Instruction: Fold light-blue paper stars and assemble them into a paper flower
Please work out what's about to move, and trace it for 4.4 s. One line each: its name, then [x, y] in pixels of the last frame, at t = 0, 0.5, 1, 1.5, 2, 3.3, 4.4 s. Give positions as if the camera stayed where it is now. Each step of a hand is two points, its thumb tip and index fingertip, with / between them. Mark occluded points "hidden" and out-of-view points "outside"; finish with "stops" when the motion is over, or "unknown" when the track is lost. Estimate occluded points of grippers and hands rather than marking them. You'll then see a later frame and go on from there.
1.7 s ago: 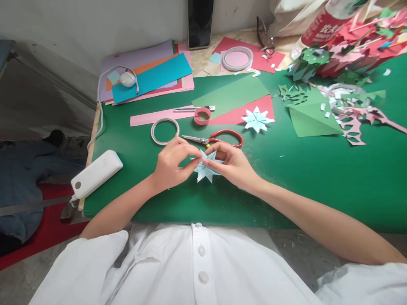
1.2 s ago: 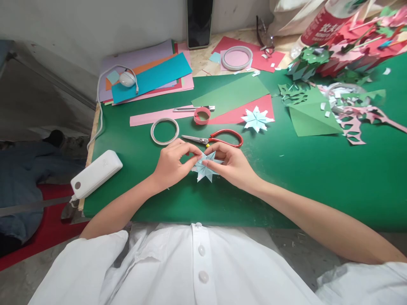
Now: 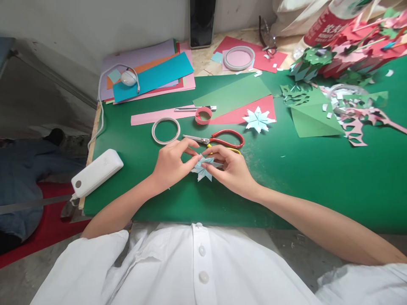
light-blue paper star: [205, 168] [207, 165] [212, 164] [214, 163] [214, 163] [205, 167] [205, 167]
scissors with red and yellow handles: [211, 141] [211, 141] [211, 141] [211, 141] [211, 141] [212, 142] [221, 136]
thin white tape roll: [166, 130] [166, 130] [166, 130] [166, 130] [166, 130] [166, 130] [182, 123]
left hand: [197, 154]/[197, 149] [198, 154]/[200, 154] [197, 155]/[200, 154] [204, 161]/[203, 158] [205, 158]/[205, 162] [195, 160]/[192, 154] [182, 140]/[180, 136]
right hand: [201, 164]/[203, 156] [201, 161]/[207, 158] [205, 156]/[211, 158] [207, 160]/[210, 162] [208, 161]/[210, 161] [226, 152]/[217, 139] [211, 155]/[224, 132]

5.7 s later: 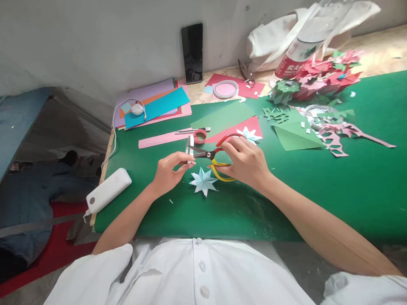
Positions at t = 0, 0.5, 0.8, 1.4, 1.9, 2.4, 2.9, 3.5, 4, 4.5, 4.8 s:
scissors with red and yellow handles: [212, 155] [212, 157] [216, 147] [210, 157] stops
thin white tape roll: [189, 148] [188, 148] [171, 140] [165, 146] stops
left hand: [192, 165]/[194, 162] [189, 162]/[189, 164] [172, 153]/[179, 154] [197, 170]/[198, 154] [200, 174]/[201, 161] [201, 174]/[199, 162] [197, 169]/[197, 165] [200, 171]/[202, 170] stops
right hand: [213, 159]/[219, 150] [214, 157]/[224, 155] [217, 152]/[226, 147] [215, 159]/[213, 154] [204, 175]/[205, 171] [203, 176]/[204, 176] [198, 175]/[205, 170] [201, 170]/[205, 166] [199, 172]/[204, 171] stops

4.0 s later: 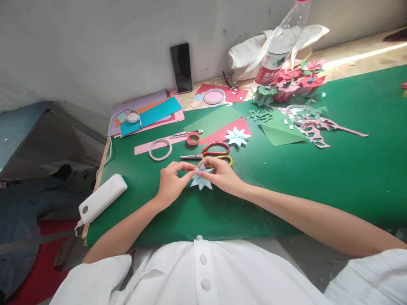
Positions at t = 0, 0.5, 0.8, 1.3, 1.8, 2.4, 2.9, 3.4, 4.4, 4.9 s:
light-blue paper star: [202, 176] [202, 177] [203, 178] [203, 177] [203, 177] [203, 180] [201, 183] [196, 187] stops
thin white tape roll: [160, 149] [160, 149] [160, 149] [160, 149] [160, 149] [160, 149] [160, 149] [160, 149] [160, 149] [178, 149]
left hand: [194, 170]/[196, 169] [194, 170]/[195, 168] [194, 172]/[197, 169] [197, 175]/[197, 168] [194, 172]/[196, 167] [198, 173]/[196, 168] [195, 172]/[194, 174] [191, 172]/[192, 175] [162, 158]/[165, 159] [183, 160]/[179, 159]
right hand: [195, 171]/[199, 171] [194, 170]/[200, 170] [195, 170]/[201, 170] [196, 170]/[201, 169] [196, 169]/[202, 169] [196, 173]/[201, 170] [193, 175]/[199, 175] [206, 163]/[200, 162] [214, 158]/[212, 153] [204, 164]/[211, 152]

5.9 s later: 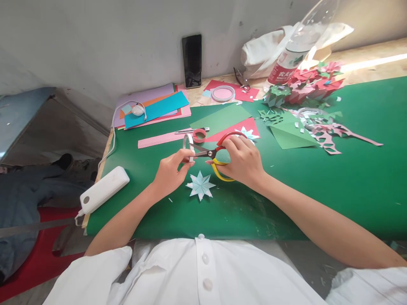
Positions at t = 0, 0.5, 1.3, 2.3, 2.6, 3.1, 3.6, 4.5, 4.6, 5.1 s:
light-blue paper star: [201, 186] [201, 186] [201, 186] [201, 186] [201, 186] [204, 180] [205, 173] stops
thin white tape roll: [188, 148] [189, 149] [189, 149] [165, 146] stops
left hand: [192, 162]/[193, 157] [191, 161]/[193, 157] [191, 161]/[193, 156] [174, 155]/[181, 151] [196, 171]/[200, 161] [198, 168]/[198, 161] [195, 161]/[196, 160] [202, 169]/[201, 166] [201, 168]/[202, 169] [202, 169]/[202, 170]
right hand: [211, 157]/[218, 147] [210, 155]/[220, 150] [210, 155]/[220, 151] [216, 157]/[217, 150] [212, 157]/[211, 152] [212, 156]/[209, 154] [201, 169]/[205, 168] [202, 168]/[207, 169] stops

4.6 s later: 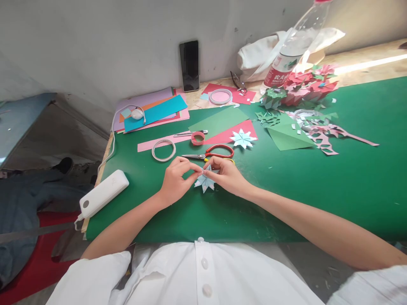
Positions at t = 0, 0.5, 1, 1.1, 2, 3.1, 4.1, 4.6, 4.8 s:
scissors with red and yellow handles: [205, 157] [205, 157] [205, 157] [205, 157] [205, 157] [205, 157] [217, 149] [212, 153] [212, 154]
thin white tape roll: [163, 150] [163, 150] [163, 150] [163, 150] [163, 150] [163, 150] [178, 145] [186, 149] [188, 151]
left hand: [200, 171]/[201, 172] [201, 172]/[201, 173] [201, 170]/[200, 171] [200, 170]/[200, 171] [198, 169]/[199, 171] [192, 175]/[194, 178] [178, 156]/[177, 145] [188, 161]/[190, 153] [191, 164]/[195, 159]
right hand: [200, 170]/[206, 171] [201, 171]/[208, 171] [199, 172]/[207, 170] [199, 172]/[207, 171] [197, 174]/[204, 174] [204, 171]/[202, 168] [217, 155]/[218, 153] [210, 161]/[217, 149] [209, 159]/[218, 149]

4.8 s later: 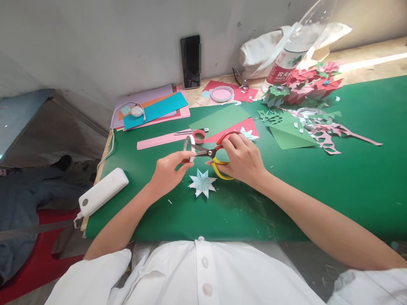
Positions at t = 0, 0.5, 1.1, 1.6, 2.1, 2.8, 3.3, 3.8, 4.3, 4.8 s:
light-blue paper star: [202, 183] [202, 183] [202, 183] [203, 183] [203, 177] stops
thin white tape roll: [189, 149] [186, 147] [165, 149] stops
left hand: [191, 162]/[196, 157] [187, 160]/[190, 161] [166, 156]/[176, 151] [198, 170]/[198, 162] [197, 166]/[194, 161] [196, 164]/[196, 163] [199, 166]/[201, 168] [198, 165]/[199, 165] [197, 166]/[197, 159] [198, 168]/[200, 169]
right hand: [210, 158]/[219, 147] [209, 157]/[219, 153] [214, 156]/[217, 150] [213, 159]/[213, 152] [212, 156]/[211, 156] [199, 172]/[204, 171] [200, 167]/[205, 167] stops

